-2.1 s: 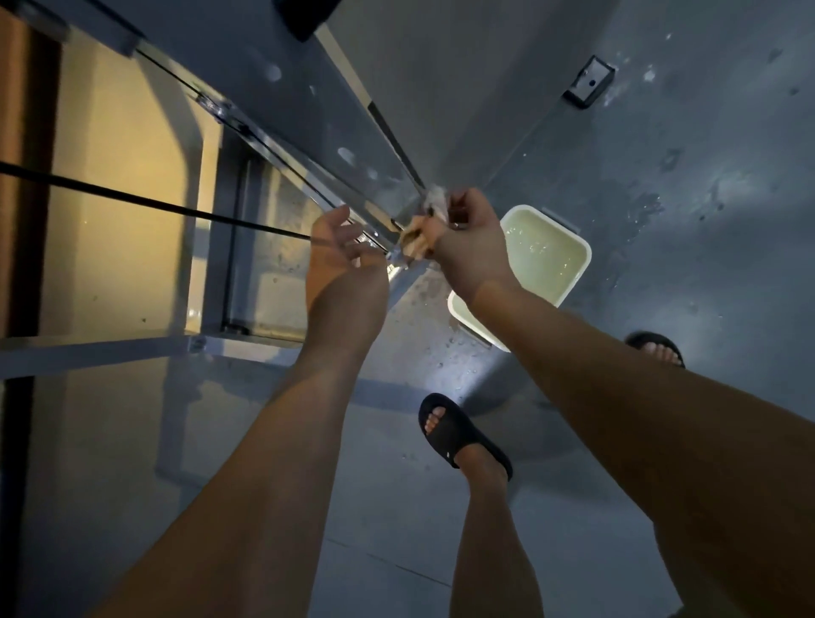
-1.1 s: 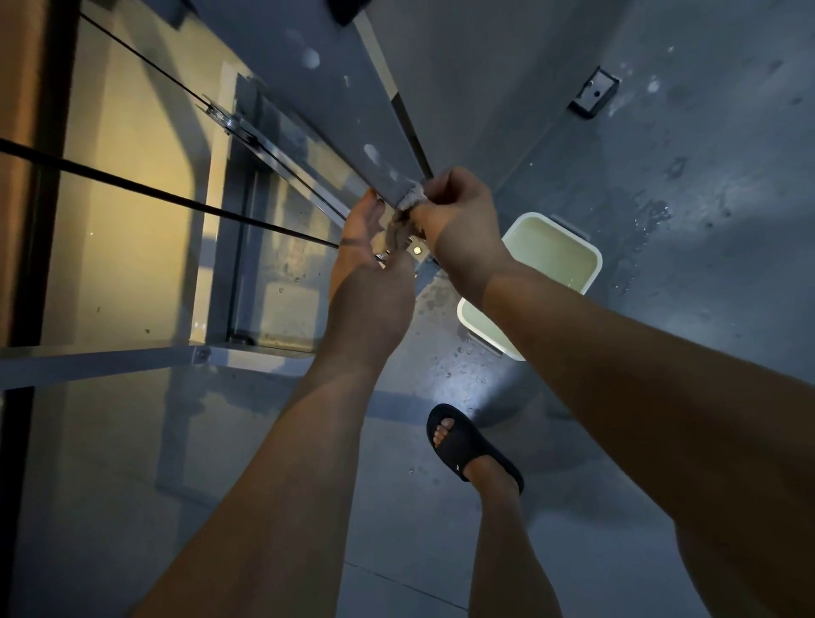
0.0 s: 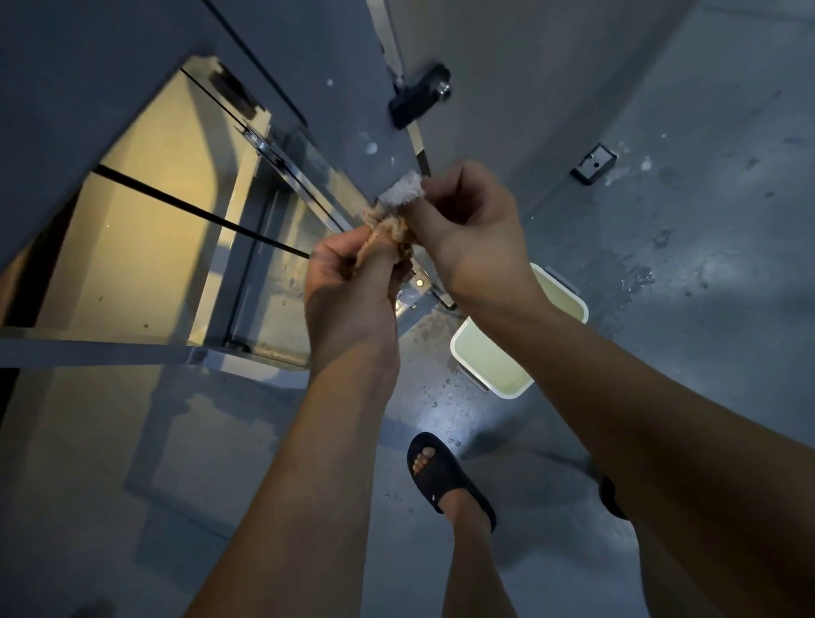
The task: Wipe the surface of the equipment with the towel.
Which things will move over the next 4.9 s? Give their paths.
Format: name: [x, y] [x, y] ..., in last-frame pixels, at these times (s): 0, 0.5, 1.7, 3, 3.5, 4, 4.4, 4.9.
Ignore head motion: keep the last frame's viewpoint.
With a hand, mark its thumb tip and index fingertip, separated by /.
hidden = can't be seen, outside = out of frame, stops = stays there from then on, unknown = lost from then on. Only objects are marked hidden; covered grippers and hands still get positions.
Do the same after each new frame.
small white towel: [391, 213] [378, 214] [328, 175] [388, 209] [368, 160] [426, 223] [430, 267] [445, 285]
left hand: [395, 243]/[384, 237] [383, 232]/[366, 226] [339, 204]/[303, 175] [394, 224]/[395, 234] [370, 206]/[374, 195] [424, 239]/[426, 236] [434, 278]/[434, 284] [470, 304]/[452, 309]
right hand: [405, 205]/[424, 216] [404, 211]/[420, 217] [381, 199]/[389, 184] [411, 219]/[413, 220] [404, 182]/[420, 192] [437, 223]/[443, 234] [435, 279]/[432, 269] [455, 288]/[449, 281]

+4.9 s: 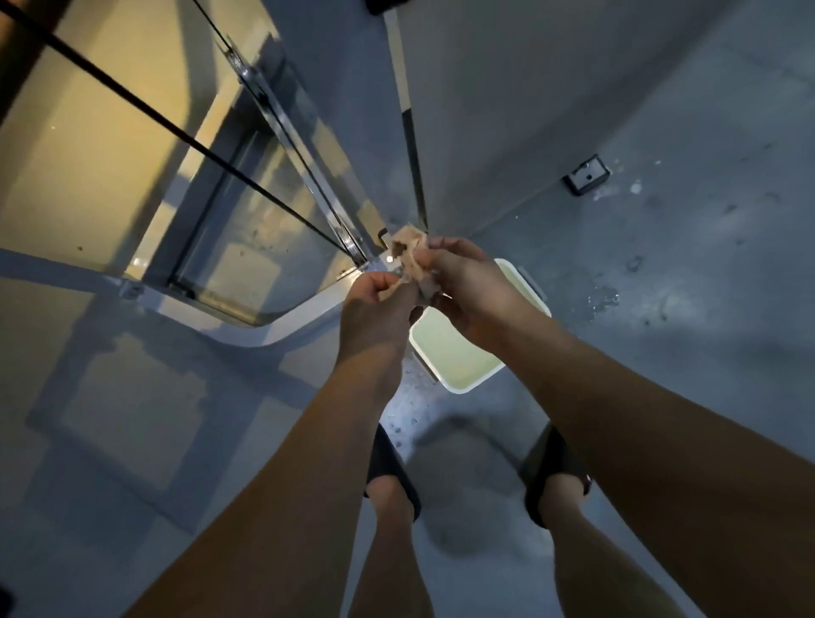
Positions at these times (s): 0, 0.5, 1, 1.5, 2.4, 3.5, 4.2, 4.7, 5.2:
small white towel: [410, 255] [413, 224] [385, 284] [325, 241] [361, 163] hidden hidden hidden hidden
left hand: [433, 280]/[413, 281] [375, 271]/[386, 272] [396, 286]/[381, 263] [328, 238]/[323, 226] [311, 155]/[303, 47] unknown
right hand: [420, 260]/[416, 252] [445, 201]/[450, 204] [395, 279]/[386, 284] [350, 246]/[340, 234] [374, 184]/[373, 169] unknown

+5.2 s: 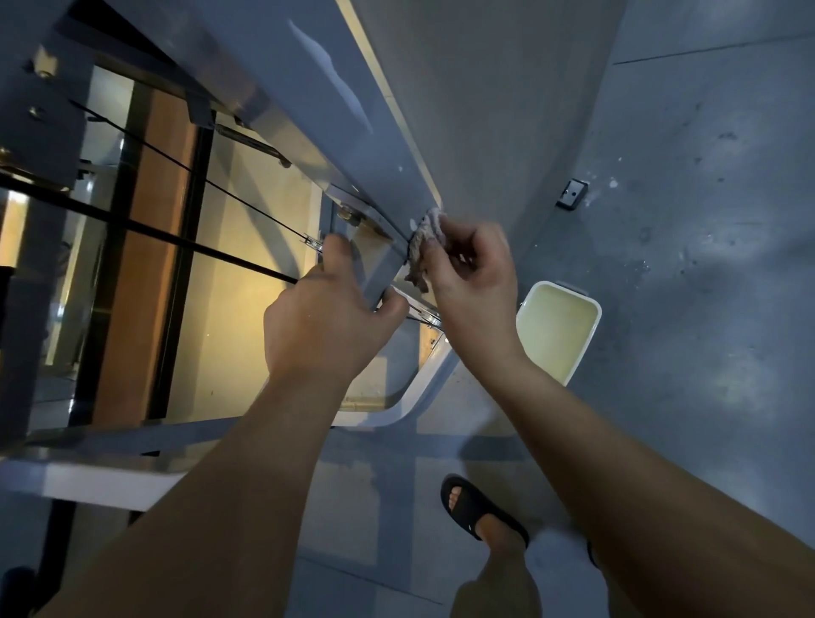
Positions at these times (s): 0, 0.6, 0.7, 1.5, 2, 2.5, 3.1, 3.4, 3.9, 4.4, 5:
small white towel: [424, 241] [416, 239] [426, 243] [409, 245] [412, 237] [409, 219] [408, 213] [407, 214] [410, 208] [389, 171] [375, 167]
right hand: [431, 239]/[440, 230] [428, 240]/[429, 240] [437, 234]/[436, 232] [419, 243]/[417, 245] [426, 225]/[423, 229] [419, 211]/[422, 212] [416, 197]/[419, 197] [415, 198]/[414, 199] [419, 198]/[420, 199] [403, 171]/[402, 170] [381, 172]/[384, 169]

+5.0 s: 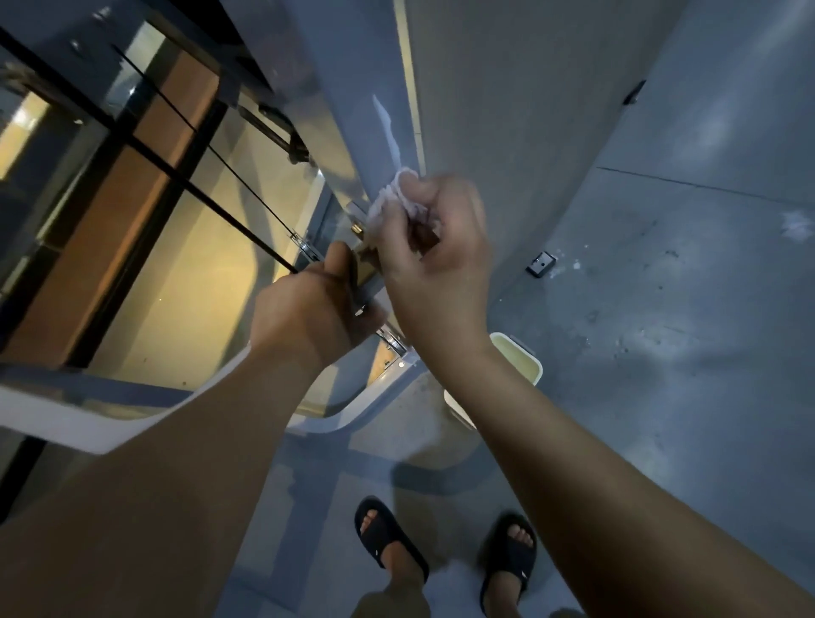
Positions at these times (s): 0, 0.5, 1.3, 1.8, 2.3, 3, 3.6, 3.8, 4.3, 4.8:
small white towel: [396, 204] [400, 216] [419, 213] [419, 215] [402, 215] [406, 205] [400, 182] [386, 157] [391, 145] [390, 174]
right hand: [399, 208]/[402, 207] [404, 211]/[416, 201] [419, 209]/[433, 233] [425, 230]/[426, 216] [418, 218]/[416, 203] [412, 214]/[403, 212] [401, 202]/[411, 176] [401, 174]/[397, 158] [400, 151]/[400, 155] [398, 162]/[393, 175]

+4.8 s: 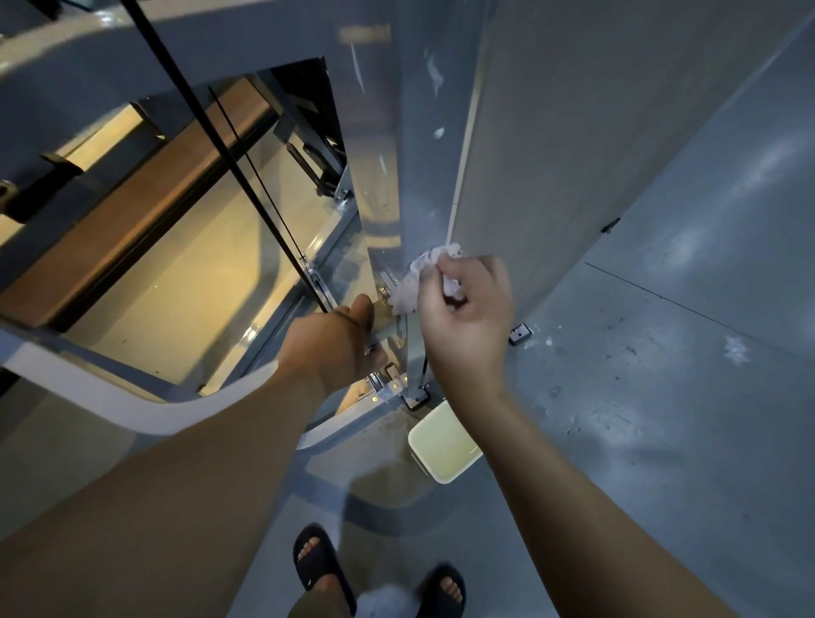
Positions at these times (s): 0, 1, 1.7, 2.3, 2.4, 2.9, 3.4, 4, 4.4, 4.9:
small white towel: [425, 274] [408, 250] [396, 250] [440, 207] [446, 159] [432, 68] [429, 151] [406, 111] [428, 116] [431, 171]
left hand: [379, 341]/[359, 315] [384, 344]/[363, 314] [374, 337]/[367, 328] [400, 211]/[390, 240] [398, 179]/[389, 212] [349, 122]/[345, 138] [370, 196]/[376, 145] [359, 209]/[379, 86] [359, 202]/[389, 76] [344, 205]/[394, 68]
right hand: [432, 267]/[428, 277] [458, 223]/[459, 244] [411, 221]/[450, 219] [445, 198]/[482, 207] [453, 155]/[499, 162] [456, 80]/[473, 84] [455, 144]/[452, 155] [449, 62]/[449, 70] [443, 129]/[429, 120] [448, 188]/[425, 163]

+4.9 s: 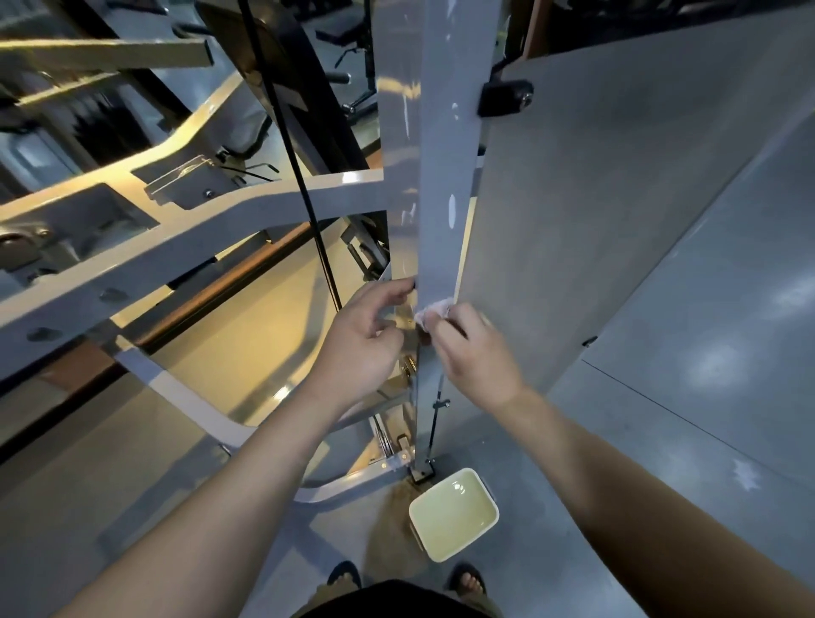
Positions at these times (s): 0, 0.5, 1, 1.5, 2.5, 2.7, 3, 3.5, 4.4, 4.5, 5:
small white towel: [433, 313] [447, 235] [439, 258] [449, 184] [431, 165] [427, 140] [433, 89] [424, 115] outside outside [438, 18]
left hand: [388, 330]/[417, 281] [389, 285]/[411, 236] [385, 279]/[410, 237] [380, 243]/[404, 186] [370, 238]/[408, 168] [369, 236]/[411, 174] [369, 235]/[414, 171] [365, 225]/[421, 176] [365, 122]/[412, 7] [366, 117]/[414, 7] [360, 109]/[418, 7]
right hand: [441, 323]/[430, 309] [461, 243]/[452, 222] [465, 258]/[447, 244] [483, 189]/[463, 176] [463, 159]/[437, 143] [465, 137]/[448, 124] [475, 62]/[466, 71] [463, 83]/[464, 92] outside outside outside

